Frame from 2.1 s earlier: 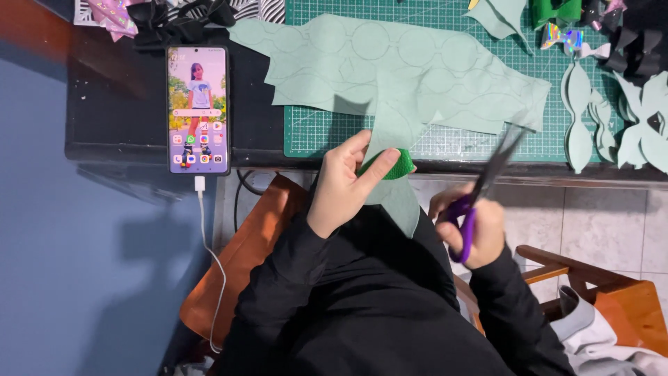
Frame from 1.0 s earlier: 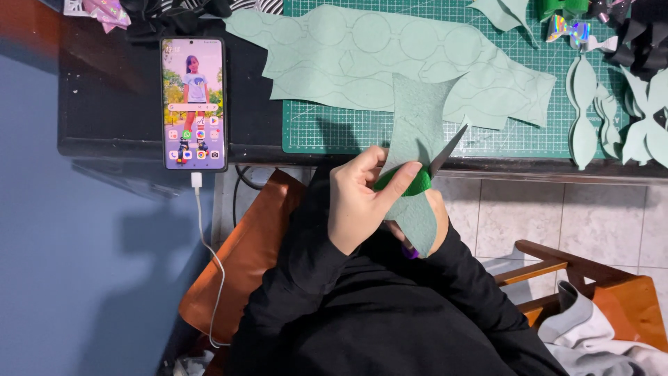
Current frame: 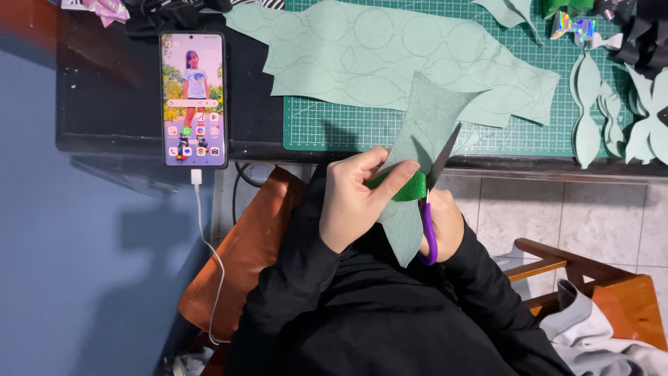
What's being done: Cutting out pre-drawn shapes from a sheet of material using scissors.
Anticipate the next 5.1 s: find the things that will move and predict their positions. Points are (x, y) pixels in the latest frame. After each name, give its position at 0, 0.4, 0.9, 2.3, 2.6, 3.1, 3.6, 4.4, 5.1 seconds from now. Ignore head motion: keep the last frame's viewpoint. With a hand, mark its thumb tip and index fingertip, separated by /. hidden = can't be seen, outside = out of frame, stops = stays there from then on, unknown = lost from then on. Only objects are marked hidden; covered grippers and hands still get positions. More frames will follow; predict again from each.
purple-handled scissors: (430, 190) (430, 188) (429, 190) (433, 187) (434, 185) (438, 183) (435, 181) (435, 182) (433, 176)
mint green butterfly-shaped cutout: (409, 175) (406, 176) (403, 182) (394, 191) (394, 193) (394, 197) (395, 193) (397, 197) (398, 191)
left hand: (413, 165)/(379, 181) (411, 165)/(377, 181) (411, 166)/(379, 181) (407, 161)/(398, 165) (411, 165)/(403, 168) (414, 168)/(404, 175) (415, 163)/(400, 176) (422, 158)/(419, 158) (420, 155)/(419, 154)
right hand: (396, 222)/(397, 199) (399, 226)/(399, 200) (411, 230)/(414, 213) (416, 225)/(427, 219) (418, 225)/(428, 216) (421, 225)/(431, 218) (416, 217)/(427, 214) (416, 221)/(426, 214) (411, 210)/(417, 202)

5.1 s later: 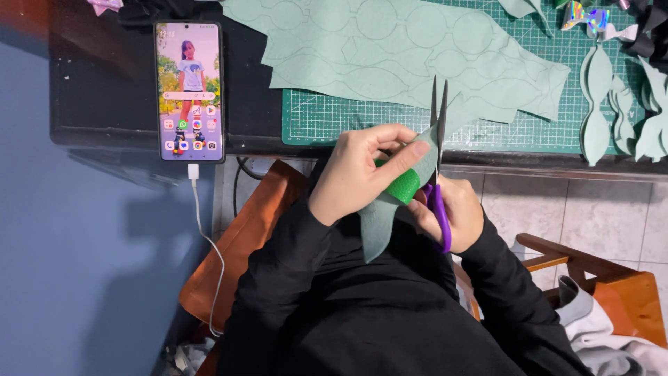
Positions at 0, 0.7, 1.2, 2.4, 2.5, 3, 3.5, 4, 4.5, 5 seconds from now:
purple-handled scissors: (435, 171) (458, 157) (489, 113) (460, 145) (499, 86) (457, 56) (608, 4) (475, 138) (419, 202) (415, 198)
mint green butterfly-shaped cutout: (400, 186) (371, 159) (370, 138) (345, 164) (338, 170) (346, 164) (364, 155) (383, 124) (372, 108) (379, 112)
mint green fabric scrap: hidden (452, 117) (452, 117) (452, 117) (452, 117) (446, 88) outside stops
left hand: (424, 150)/(422, 149) (415, 132)/(407, 127) (402, 103)/(396, 99) (374, 186)/(376, 157) (374, 185)/(375, 158) (376, 186)/(372, 183) (396, 182)/(381, 175) (407, 169)/(375, 148) (391, 161)/(368, 126) (395, 166)/(368, 139)
right hand: (412, 206)/(418, 198) (457, 199)/(468, 194) (475, 157)/(487, 163) (431, 154)/(444, 145) (454, 117)/(471, 103) (452, 100)/(468, 77) (543, 14)/(570, 12) (418, 170)/(447, 166) (408, 251)/(413, 218) (402, 249)/(410, 218)

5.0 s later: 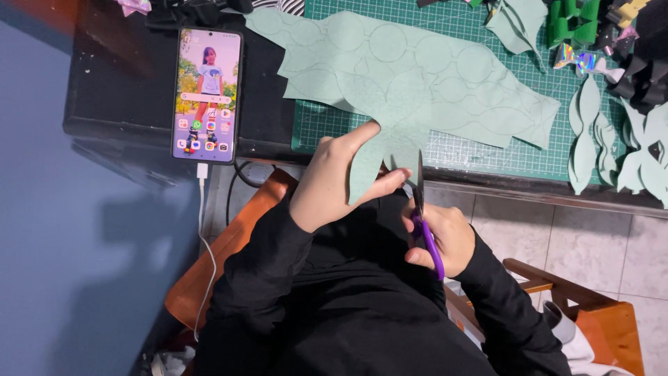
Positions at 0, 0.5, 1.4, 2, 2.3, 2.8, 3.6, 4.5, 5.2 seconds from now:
purple-handled scissors: (420, 209) (421, 210) (428, 204) (429, 202) (431, 201) (431, 205) (435, 208) stops
mint green butterfly-shaped cutout: (395, 123) (399, 125) (408, 124) (407, 126) (409, 127) (407, 129) (417, 140) (417, 153) (421, 150)
left hand: (407, 175)/(382, 148) (408, 177)/(386, 147) (419, 176)/(388, 157) (421, 179)/(381, 166) (419, 184)/(384, 158) (418, 179)/(391, 146) (417, 190)/(392, 152) (412, 206)/(410, 151) (407, 171)/(398, 127)
right hand: (405, 258)/(413, 229) (410, 259)/(413, 232) (410, 251)/(411, 231) (413, 252)/(415, 234) (421, 253)/(418, 232) (416, 254)/(422, 236) (424, 261)/(437, 241) (429, 268)/(441, 245) (423, 260)/(434, 241)

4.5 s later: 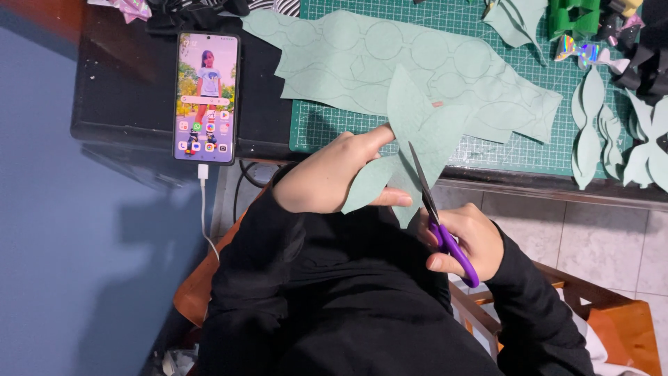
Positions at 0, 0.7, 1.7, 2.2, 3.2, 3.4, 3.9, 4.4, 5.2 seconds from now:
purple-handled scissors: (433, 212) (432, 209) (435, 209) (434, 209) (434, 204) (433, 199) (430, 189) (435, 186) (439, 189)
mint green butterfly-shaped cutout: (413, 151) (418, 148) (424, 159) (424, 163) (433, 162) (429, 161) (430, 157) (434, 161) (437, 175)
left hand: (409, 205)/(406, 150) (403, 169)/(395, 126) (410, 180)/(408, 105) (412, 186)/(412, 116) (415, 172)/(417, 104) (419, 169)/(408, 106) (419, 161)/(380, 168) (429, 166)/(416, 172) (437, 175)/(419, 165)
right hand: (428, 267)/(442, 244) (423, 259)/(436, 240) (429, 263)/(441, 241) (430, 261)/(437, 237) (417, 237)/(419, 227) (412, 232)/(417, 225) (408, 225)/(415, 219) (409, 219)/(407, 188) (406, 231)/(405, 207)

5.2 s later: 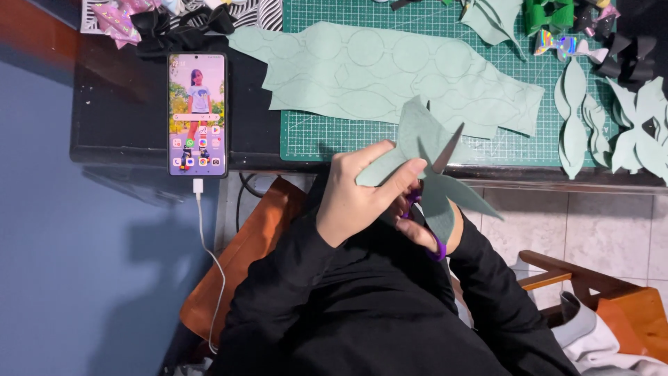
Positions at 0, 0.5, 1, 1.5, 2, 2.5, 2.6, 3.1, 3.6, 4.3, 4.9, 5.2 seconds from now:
mint green butterfly-shaped cutout: (423, 169) (425, 170) (420, 173) (418, 175) (419, 176) (416, 178) (415, 179) (412, 179) (407, 180) (399, 183) (400, 187) (404, 191)
right hand: (401, 227)/(398, 203) (397, 227)/(394, 192) (401, 224)/(396, 196) (407, 225)/(400, 204) (405, 219)/(402, 211) (413, 225)/(407, 203) (413, 226)/(408, 203) (412, 221)/(406, 204) (421, 227)/(417, 202) (421, 229)/(428, 218) (415, 227)/(432, 225) (413, 224)/(418, 214)

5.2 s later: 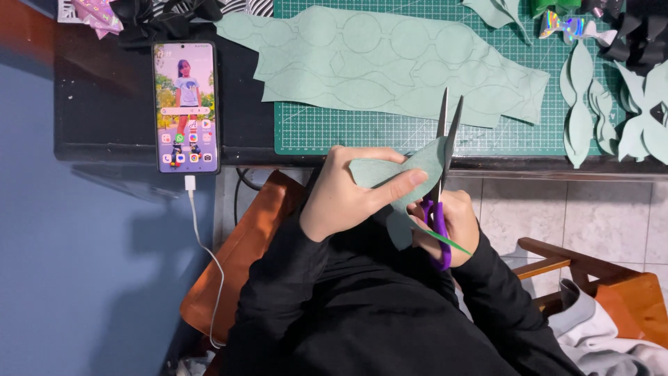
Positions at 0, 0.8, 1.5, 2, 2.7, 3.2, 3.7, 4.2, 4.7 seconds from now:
purple-handled scissors: (435, 190) (438, 201) (468, 170) (464, 158) (420, 216) (417, 204) (418, 202) stops
mint green butterfly-shaped cutout: (401, 190) (399, 197) (384, 211) (396, 142) (390, 119) stops
left hand: (421, 178)/(409, 169) (413, 189)/(406, 186) (367, 164)/(397, 172) (402, 174)/(391, 159) (398, 167)/(380, 126) (402, 170)/(382, 126) (405, 170)/(383, 127) (411, 175)/(385, 130) (413, 175)/(386, 117)
right hand: (410, 222)/(415, 212) (418, 224)/(417, 218) (432, 206)/(433, 206) (420, 178)/(425, 183) (406, 262)/(411, 240) (401, 254)/(408, 226) (398, 250)/(411, 230) (402, 249)/(408, 226) (401, 248)/(411, 232)

